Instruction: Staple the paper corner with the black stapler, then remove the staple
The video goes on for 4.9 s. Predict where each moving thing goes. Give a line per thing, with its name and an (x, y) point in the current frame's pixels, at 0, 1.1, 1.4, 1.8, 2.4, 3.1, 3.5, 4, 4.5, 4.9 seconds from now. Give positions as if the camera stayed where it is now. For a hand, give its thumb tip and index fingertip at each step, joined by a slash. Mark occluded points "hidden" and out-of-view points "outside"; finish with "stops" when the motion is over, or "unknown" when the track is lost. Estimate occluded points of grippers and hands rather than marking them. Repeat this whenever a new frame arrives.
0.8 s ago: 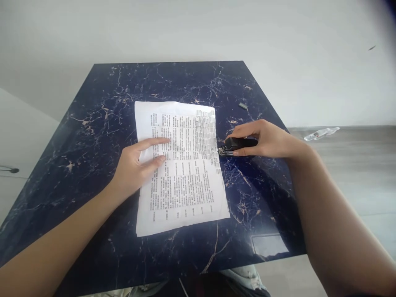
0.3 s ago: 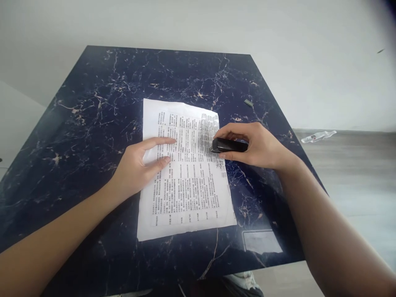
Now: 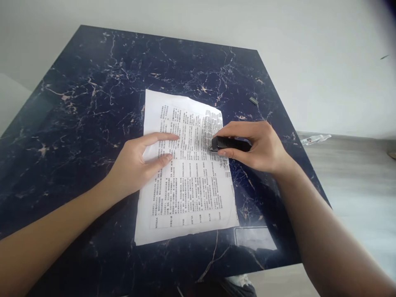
printed white paper sheets: (185, 164) (184, 161) (185, 161) (186, 164) (183, 167) (187, 174) (263, 169) (251, 164) (221, 160) (111, 168)
black stapler: (233, 145) (228, 148) (241, 139) (245, 135) (248, 131) (183, 162) (252, 163) (257, 164) (257, 164) (95, 169)
left hand: (173, 153)/(177, 139) (176, 154)/(177, 140) (173, 153)/(177, 139) (169, 154)/(175, 140) (166, 157)/(175, 146) (142, 138)/(154, 138) (144, 136)/(154, 134) (142, 134)/(153, 134) unknown
right hand: (220, 152)/(214, 142) (214, 151)/(206, 146) (227, 144)/(219, 137) (234, 137)/(228, 130) (246, 136)/(250, 131) (189, 178)/(177, 161) (256, 176)/(247, 153) (240, 121)/(247, 100) (202, 118)/(211, 99) (75, 120)/(92, 93)

